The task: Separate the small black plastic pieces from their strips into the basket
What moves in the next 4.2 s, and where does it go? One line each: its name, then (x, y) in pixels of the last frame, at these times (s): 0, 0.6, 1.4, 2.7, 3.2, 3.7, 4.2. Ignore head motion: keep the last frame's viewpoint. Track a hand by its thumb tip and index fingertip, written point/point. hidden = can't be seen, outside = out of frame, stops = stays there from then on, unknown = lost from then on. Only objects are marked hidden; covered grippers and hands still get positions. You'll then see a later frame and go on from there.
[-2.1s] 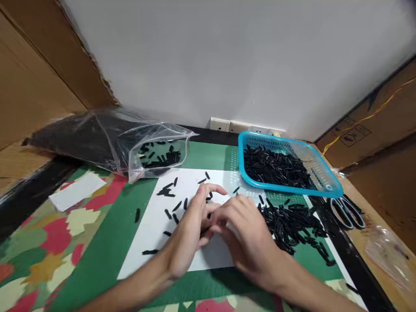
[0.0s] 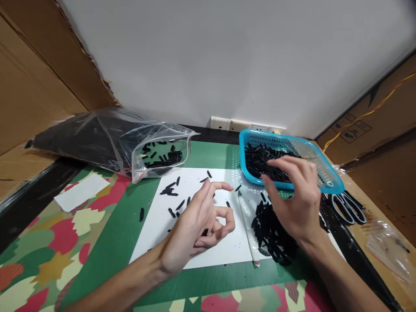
small black plastic strip: hidden hidden hidden hidden hidden (212, 232) (238, 203)
left hand: (219, 180)/(236, 190) (225, 190)/(245, 200) (238, 197)/(233, 218) (230, 191)/(230, 222) (219, 184)/(233, 182) (219, 185)/(237, 188) (234, 201)/(230, 223)
right hand: (269, 176)/(267, 166) (215, 247)/(212, 250) (247, 201)/(241, 202) (250, 207)/(244, 205) (227, 230)/(220, 232) (227, 228)/(217, 230) (245, 204)/(246, 211)

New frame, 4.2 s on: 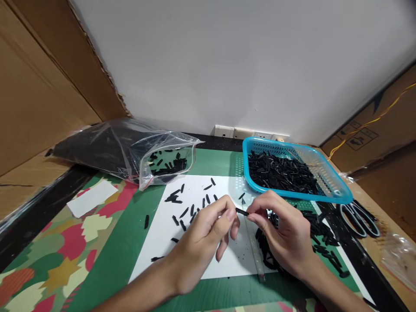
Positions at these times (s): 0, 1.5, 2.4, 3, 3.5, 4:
left hand: (239, 209)/(234, 232) (242, 217)/(233, 247) (203, 194)/(200, 213) (157, 162)/(166, 167) (177, 167)/(170, 157) (167, 147)/(156, 138)
right hand: (249, 213)/(250, 219) (246, 221)/(246, 222) (301, 168)/(298, 164) (283, 184)/(280, 184) (274, 204)/(270, 202) (269, 208)/(262, 206)

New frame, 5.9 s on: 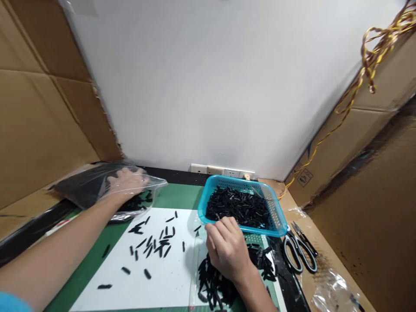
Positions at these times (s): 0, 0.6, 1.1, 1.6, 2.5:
clear zip bag of black pieces: (104, 185) (107, 193) stops
left hand: (149, 178)/(143, 173) (153, 190)/(145, 181) (157, 193)/(150, 184) (157, 198)/(152, 189) (151, 189)/(146, 183)
right hand: (210, 232)/(204, 233) (209, 239)/(201, 238) (206, 242)/(199, 243) (204, 245)/(197, 245) (202, 246)/(195, 250)

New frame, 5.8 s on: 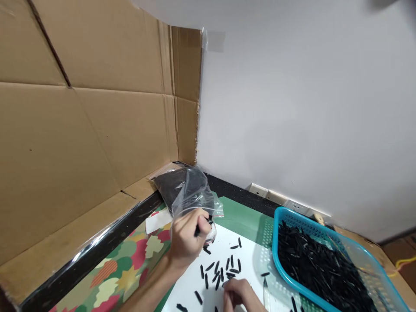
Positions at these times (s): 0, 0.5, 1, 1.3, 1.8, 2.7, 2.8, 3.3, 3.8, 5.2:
handful of black plastic pieces: (199, 227) (182, 224) (169, 251) (166, 254) (253, 296) (246, 296) (247, 297) (246, 285) (252, 302) (256, 305)
small black plastic strip: hidden hidden hidden (217, 260) (296, 287) (289, 289) (289, 290) (270, 285) hidden hidden
left hand: (202, 217)/(210, 225) (186, 205)/(192, 220) (177, 217)/(167, 231) (179, 215)/(167, 229) (279, 255)/(262, 284) (270, 266)/(251, 290) (270, 267)/(252, 293) (268, 253)/(253, 275) (275, 265)/(260, 285) (277, 270)/(263, 303)

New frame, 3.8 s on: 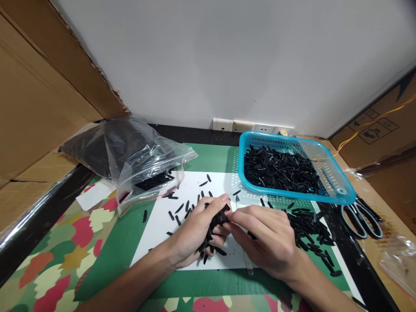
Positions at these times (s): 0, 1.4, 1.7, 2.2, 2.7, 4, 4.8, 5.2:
handful of black plastic pieces: (211, 231) (208, 236) (207, 240) (207, 248) (207, 249) (204, 241) (214, 239) (212, 238)
small black plastic strip: hidden (235, 208) (235, 209) (236, 214) (235, 220) (236, 209) (232, 214) (230, 209)
left hand: (231, 191)/(222, 212) (229, 196)/(219, 229) (231, 202)/(220, 236) (234, 209)/(218, 245) (234, 210)/(216, 248) (227, 203)/(213, 237) (233, 196)/(228, 225) (228, 193)/(224, 230)
right hand: (232, 225)/(227, 224) (242, 209)/(240, 212) (242, 211)/(240, 213) (246, 218)/(239, 220) (239, 228)/(237, 228) (245, 207)/(255, 181) (239, 217)/(232, 213) (239, 211)/(233, 212)

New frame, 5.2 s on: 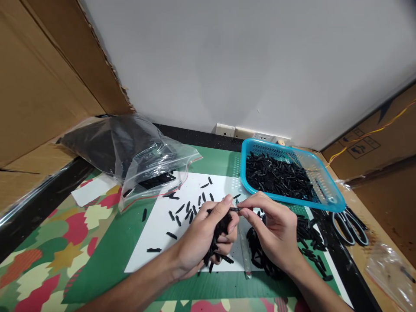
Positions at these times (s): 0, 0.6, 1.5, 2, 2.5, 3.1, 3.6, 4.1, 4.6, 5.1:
left hand: (234, 193)/(228, 229) (233, 196)/(228, 230) (233, 200)/(226, 230) (235, 202)/(226, 231) (231, 197)/(221, 225) (230, 197)/(220, 224) (234, 203)/(222, 225) (234, 200)/(223, 224) (235, 197)/(226, 215) (233, 194)/(225, 222)
right hand: (243, 212)/(238, 212) (243, 212)/(240, 212) (247, 209)/(244, 213) (245, 213)/(240, 211) (242, 208)/(239, 208) (241, 212)/(237, 210) (241, 212)/(238, 213) (276, 196)/(274, 190) (228, 232)/(221, 233) (247, 211)/(245, 215)

